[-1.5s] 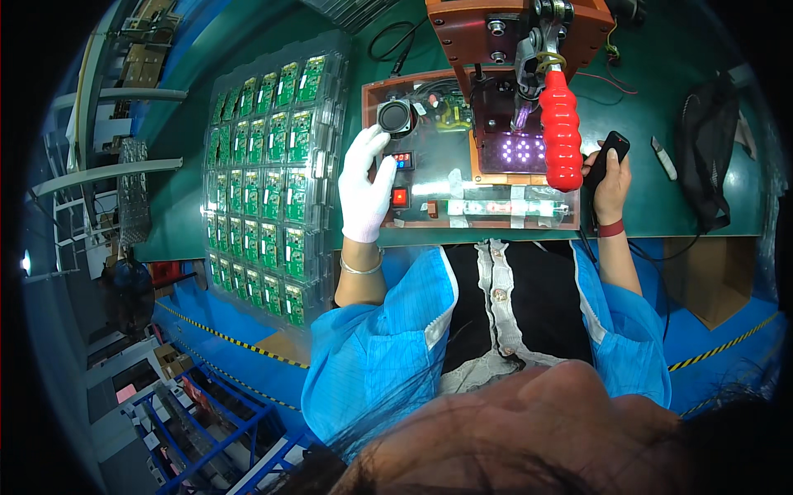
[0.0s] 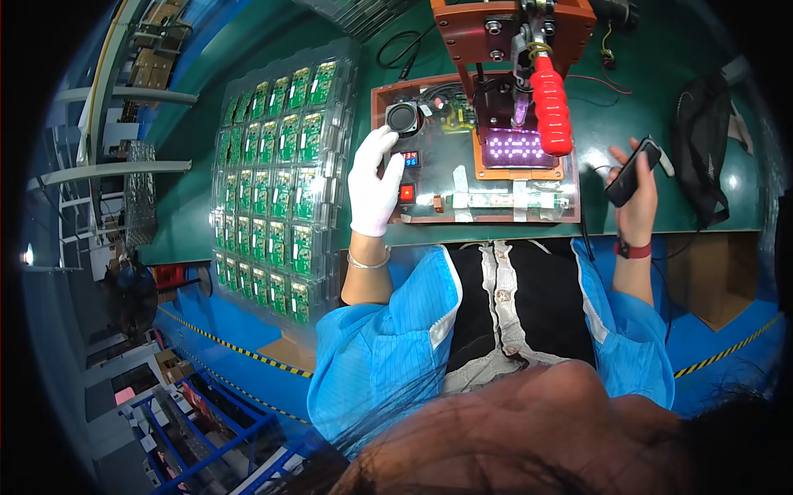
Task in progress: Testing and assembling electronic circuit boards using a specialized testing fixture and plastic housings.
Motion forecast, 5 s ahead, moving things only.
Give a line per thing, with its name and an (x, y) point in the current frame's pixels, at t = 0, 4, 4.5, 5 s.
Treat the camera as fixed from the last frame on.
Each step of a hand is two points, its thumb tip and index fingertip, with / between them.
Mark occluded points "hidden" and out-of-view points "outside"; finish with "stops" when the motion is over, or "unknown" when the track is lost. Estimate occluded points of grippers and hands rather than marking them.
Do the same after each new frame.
black handheld remote: (632, 172) (634, 150) stops
right hand: (630, 161)/(624, 143) (623, 161)/(632, 125) (625, 161)/(634, 127) (627, 159)/(640, 128)

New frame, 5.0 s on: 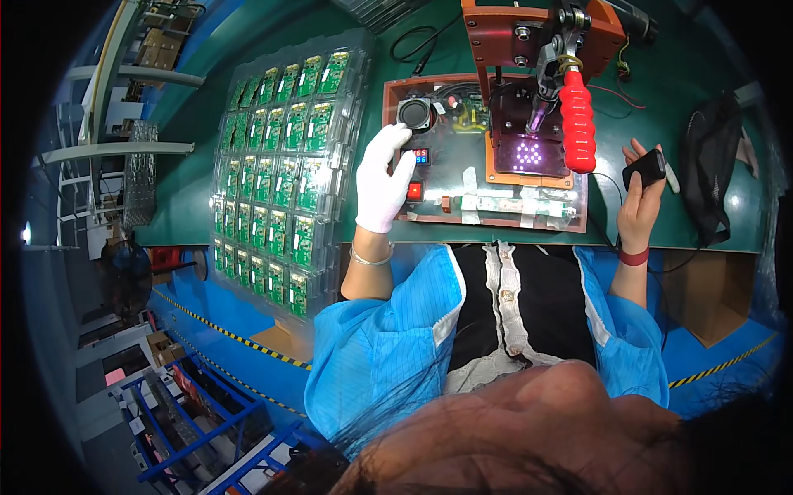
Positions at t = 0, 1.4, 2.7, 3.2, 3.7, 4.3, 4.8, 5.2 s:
black handheld remote: (644, 170) (539, 240) (541, 242) (550, 243) (552, 238) (566, 230) stops
left hand: (410, 161)/(409, 137) (478, 215)/(487, 204) (485, 217)/(493, 204) (483, 216)/(489, 205) (470, 216)/(475, 207) (469, 213)/(477, 206) stops
right hand: (635, 174)/(650, 145) (535, 243)/(535, 215) (536, 245)/(537, 218) (540, 244)/(543, 217) (545, 248)/(553, 212) (545, 250)/(556, 205) (549, 248)/(556, 199) (549, 247)/(557, 198)

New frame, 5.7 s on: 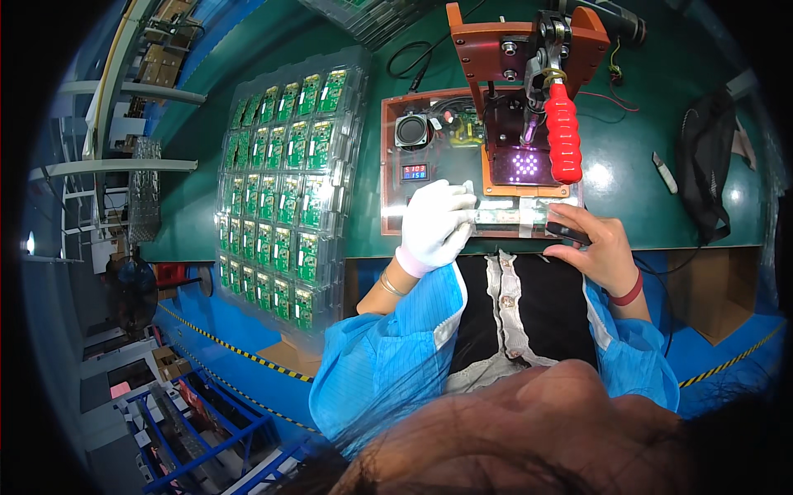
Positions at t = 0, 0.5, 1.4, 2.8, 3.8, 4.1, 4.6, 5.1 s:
black handheld remote: (567, 233) (568, 233) (568, 233) (619, 201) (626, 205) (626, 204) (619, 202) (613, 202)
right hand: (549, 254)/(553, 206) (549, 252)/(554, 207) (548, 252)/(553, 206) (643, 186)/(609, 169) (643, 181)/(623, 203) (644, 183)/(623, 203) (620, 200)/(610, 172) (612, 202)/(603, 174)

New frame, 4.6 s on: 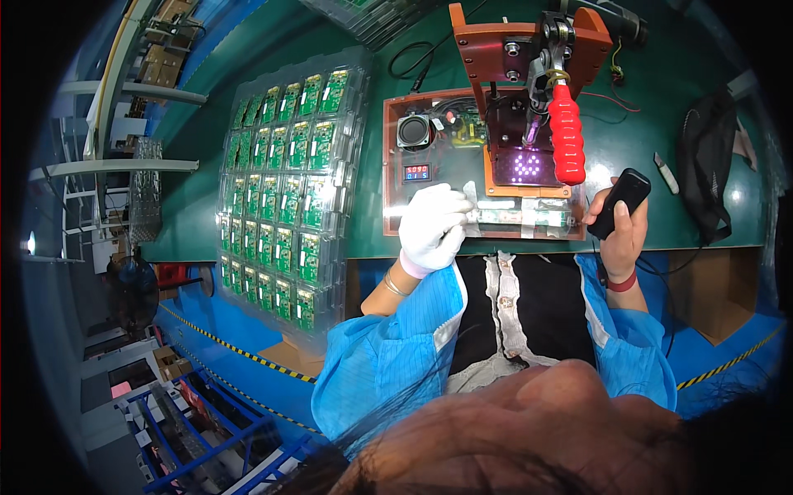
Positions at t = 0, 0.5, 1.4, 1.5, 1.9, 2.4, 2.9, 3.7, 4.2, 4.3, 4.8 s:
black handheld remote: (619, 203) (614, 203) (637, 203) (643, 196) (647, 209) (637, 212) (598, 219) (596, 217) (596, 229) (601, 222) (676, 175)
right hand: (621, 201)/(611, 173) (613, 203)/(604, 175) (650, 194)/(629, 171) (656, 190)/(638, 166) (647, 203)/(638, 176) (619, 215)/(621, 186) (586, 226)/(589, 195) (577, 228)/(581, 198) (580, 246)/(579, 213) (581, 238)/(583, 206) (667, 160)/(673, 133)

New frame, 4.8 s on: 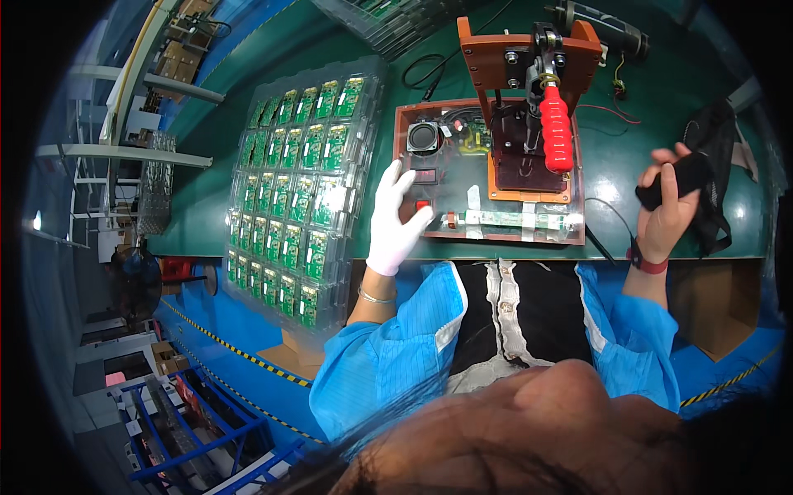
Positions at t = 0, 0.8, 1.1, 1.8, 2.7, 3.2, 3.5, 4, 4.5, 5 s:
black handheld remote: (674, 181) outside outside outside outside outside hidden hidden hidden (615, 179)
red-handled toggle clamp lever: (556, 129) outside outside outside outside outside outside (560, 4) (563, 39) (562, 101)
green circuit board: (531, 172) (531, 172) (411, 157) (238, 163) (262, 111) hidden hidden hidden hidden hidden
green circuit board: hidden hidden hidden hidden (267, 133) (253, 114) (415, 169) (536, 183) (544, 186) (538, 181)
left hand: (426, 211)/(418, 174) (521, 224)/(523, 182) (529, 207)/(530, 179) (237, 180)/(231, 164) (271, 141)/(267, 138) (266, 134)/(258, 123) (395, 179)/(411, 156) (510, 191)/(517, 167) (522, 209)/(529, 179) (425, 194)/(432, 169)
right hand: (666, 166)/(672, 141) outside outside outside outside outside outside outside outside (564, 150)/(551, 95)

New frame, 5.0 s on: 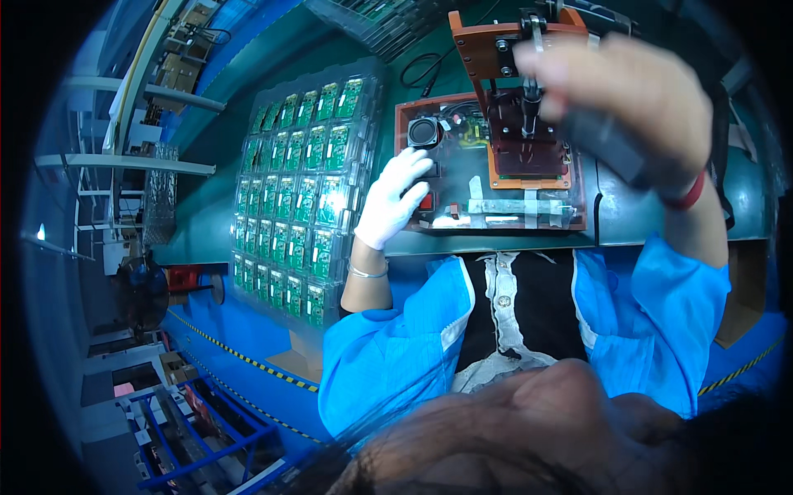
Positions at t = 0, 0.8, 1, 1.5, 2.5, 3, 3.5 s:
black handheld remote: (603, 142) (703, 266) (687, 252) (599, 202) (610, 192) stops
red-handled toggle clamp lever: (545, 77) (544, 113) stops
left hand: (425, 188)/(430, 163) (420, 179)/(418, 146) (410, 177)/(409, 146) (407, 178)/(410, 151) stops
right hand: (551, 121)/(530, 67) (682, 302)/(691, 248) (671, 273)/(683, 219) (579, 221)/(582, 176) (615, 181)/(600, 177) stops

